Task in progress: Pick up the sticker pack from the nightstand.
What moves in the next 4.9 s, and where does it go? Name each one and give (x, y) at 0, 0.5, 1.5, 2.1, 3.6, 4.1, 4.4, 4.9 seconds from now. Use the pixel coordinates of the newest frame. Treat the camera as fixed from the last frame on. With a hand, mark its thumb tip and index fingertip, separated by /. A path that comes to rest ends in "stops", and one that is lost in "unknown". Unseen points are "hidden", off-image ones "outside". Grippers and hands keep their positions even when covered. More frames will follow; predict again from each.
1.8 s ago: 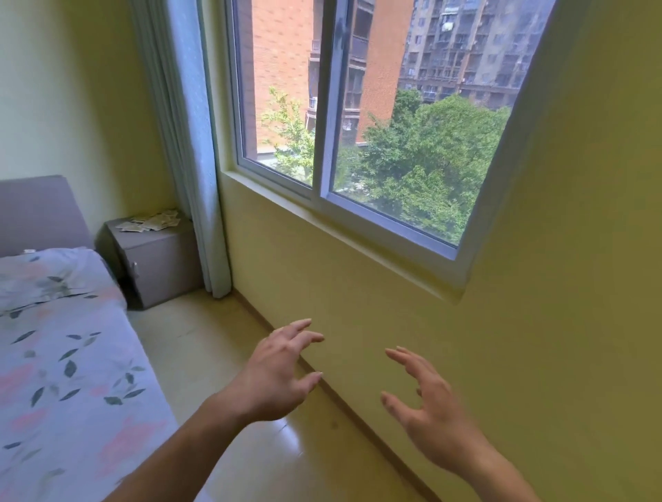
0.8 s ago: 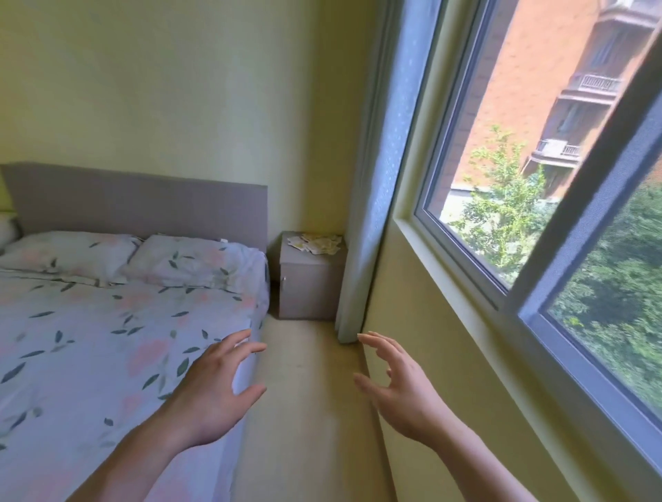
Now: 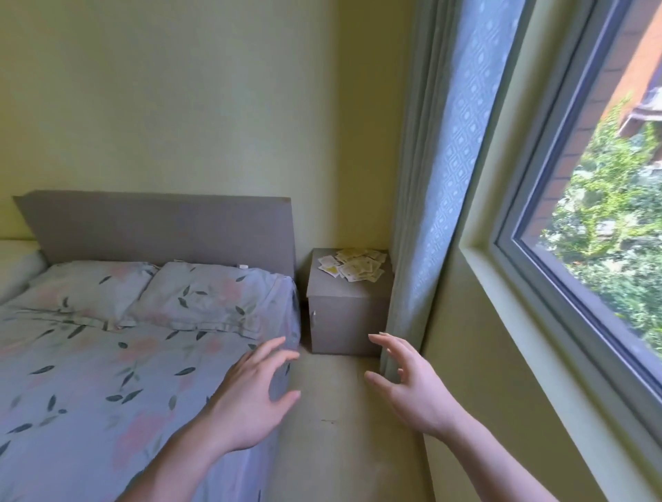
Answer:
bunch of white and yellow sticker packs: (329, 265) (329, 265) (329, 265) (329, 265) (339, 278) (336, 283) (331, 278) (327, 274)
bunch of white and yellow sticker packs: hidden (352, 268) (352, 268) (352, 268) (369, 271) (367, 265) (362, 261) (361, 263)
left hand: (301, 385)/(301, 350) (281, 288)/(278, 271) (322, 237)/(320, 235) (328, 261)/(329, 253) (338, 271)/(336, 264) (336, 274)/(330, 274) (331, 269)/(325, 270) (325, 265)/(321, 265)
right hand: (369, 374)/(370, 336) (334, 277)/(334, 259) (358, 239)/(359, 236) (356, 261)/(360, 258) (367, 273)/(368, 270) (366, 266)/(367, 265) (362, 263)/(362, 260) (362, 263)/(362, 261)

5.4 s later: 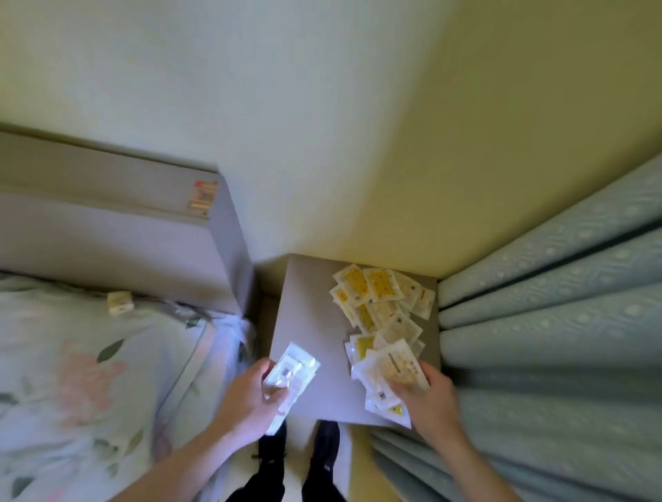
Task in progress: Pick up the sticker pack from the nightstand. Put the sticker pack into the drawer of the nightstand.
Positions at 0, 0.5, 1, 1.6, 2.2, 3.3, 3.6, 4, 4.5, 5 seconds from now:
bunch of white and yellow sticker packs: (292, 381) (270, 471) outside hidden hidden hidden hidden hidden hidden hidden
bunch of white and yellow sticker packs: (391, 377) (383, 496) outside hidden hidden hidden hidden hidden hidden hidden
left hand: (285, 392)/(281, 381) outside outside unknown
right hand: (391, 383)/(395, 382) outside outside unknown

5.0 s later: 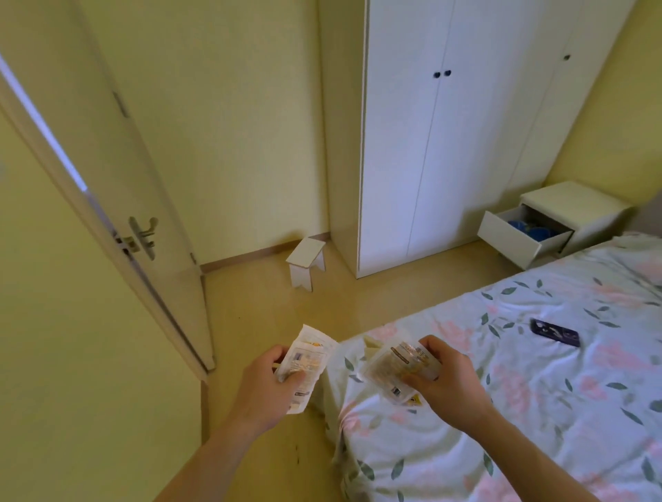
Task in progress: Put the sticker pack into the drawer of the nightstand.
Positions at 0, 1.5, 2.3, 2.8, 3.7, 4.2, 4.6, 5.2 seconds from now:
bunch of white and yellow sticker packs: (306, 361) (319, 165) (427, 152) (466, 150) (518, 164) (525, 192) (516, 216) (511, 219)
bunch of white and yellow sticker packs: (398, 368) (349, 179) (451, 168) (495, 160) (562, 163) (565, 189) (551, 212) (543, 219)
left hand: (302, 372)/(303, 361) (318, 170)/(317, 168) (424, 155)/(424, 154) (463, 151)/(464, 150) (515, 163)/(517, 163) (522, 191)/(522, 191) (512, 215)/(512, 215) (507, 218)/(508, 217)
right hand: (407, 375)/(416, 369) (350, 184)/(354, 175) (450, 173)/(456, 166) (494, 164)/(501, 158) (560, 166)/(566, 163) (566, 191)/(571, 187) (552, 214)/(557, 210) (544, 220)/(549, 218)

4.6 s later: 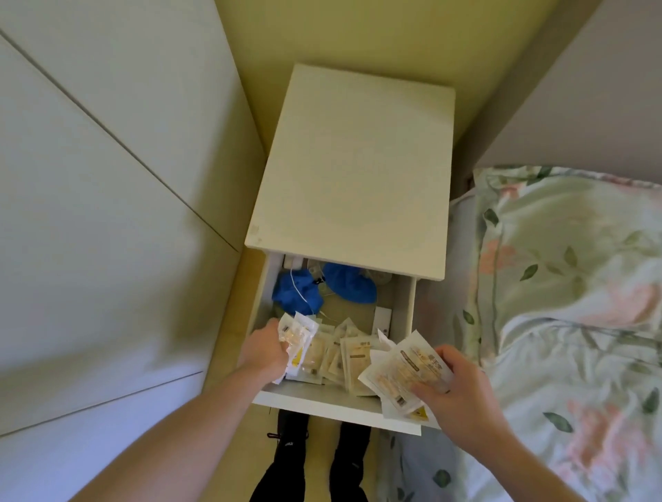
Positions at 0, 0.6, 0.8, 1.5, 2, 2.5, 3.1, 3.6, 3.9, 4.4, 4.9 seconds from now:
bunch of white and yellow sticker packs: (405, 377) (379, 359) (384, 358) (390, 356) (402, 361) (436, 358) (385, 335) (351, 351) (358, 346) (356, 351) (352, 345)
small bunch of white and yellow sticker packs: hidden hidden hidden (335, 394) (353, 374) (356, 376) (311, 365) (300, 351) (304, 353) (305, 351) (317, 356)
left hand: (284, 341)/(283, 333) (278, 348)/(275, 331) (281, 340)/(279, 327) (364, 372)/(364, 370) (352, 353)/(355, 355) (350, 358)/(347, 357) (312, 335)/(305, 333) (283, 352)/(288, 309) (279, 362)/(303, 334) (279, 363)/(298, 334) (310, 352)/(326, 327)
right hand: (413, 385)/(419, 368) (390, 372)/(397, 358) (392, 374)/(400, 359) (395, 374)/(394, 361) (401, 379)/(407, 370) (436, 376)/(438, 364) (386, 353)/(381, 336) (360, 363)/(355, 347) (376, 350)/(368, 336) (380, 369)/(369, 353) (365, 376)/(338, 341)

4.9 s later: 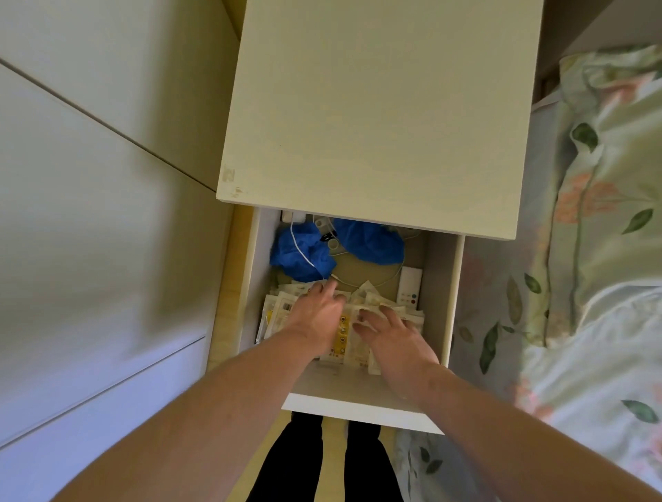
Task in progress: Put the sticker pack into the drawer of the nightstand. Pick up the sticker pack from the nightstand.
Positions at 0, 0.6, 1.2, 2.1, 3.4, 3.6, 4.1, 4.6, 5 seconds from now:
bunch of white and yellow sticker packs: (379, 336) (387, 332) (402, 342) (402, 342) hidden hidden hidden hidden hidden
small bunch of white and yellow sticker packs: (331, 334) (338, 332) (347, 325) (293, 333) hidden hidden hidden hidden hidden
left hand: (322, 329)/(340, 297) (330, 320)/(350, 296) (344, 302)/(346, 301) (276, 354)/(291, 301) unknown
right hand: (393, 360)/(356, 317) (393, 368)/(367, 329) (410, 386)/(377, 346) (405, 392)/(368, 355) unknown

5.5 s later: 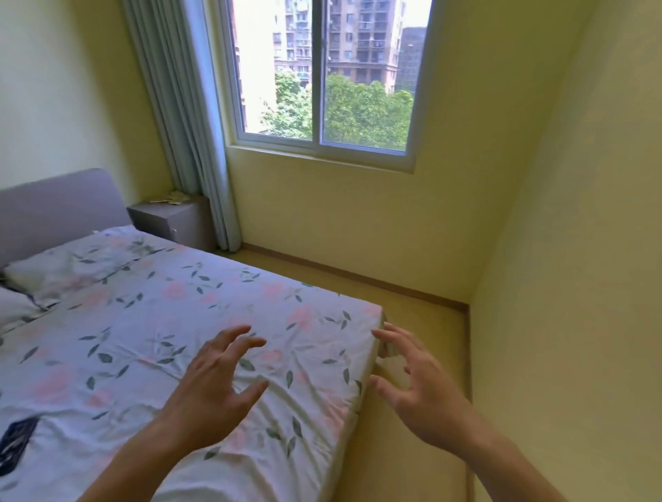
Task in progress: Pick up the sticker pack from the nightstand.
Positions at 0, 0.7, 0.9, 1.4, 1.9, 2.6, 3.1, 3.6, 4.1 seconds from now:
left hand: (269, 380)/(267, 341) (403, 232)/(400, 218) (405, 214)/(400, 203) (380, 199)/(373, 192) (374, 170)/(367, 162) (330, 154)/(318, 147) (274, 144)/(264, 137) (234, 141)/(224, 135) (196, 146)/(186, 143)
right hand: (370, 376)/(373, 327) (438, 234)/(439, 215) (443, 213)/(441, 196) (417, 181)/(412, 170) (397, 166)/(392, 157) (339, 152)/(329, 144) (287, 143)/(279, 136) (246, 141)/(240, 135) (209, 144)/(202, 140)

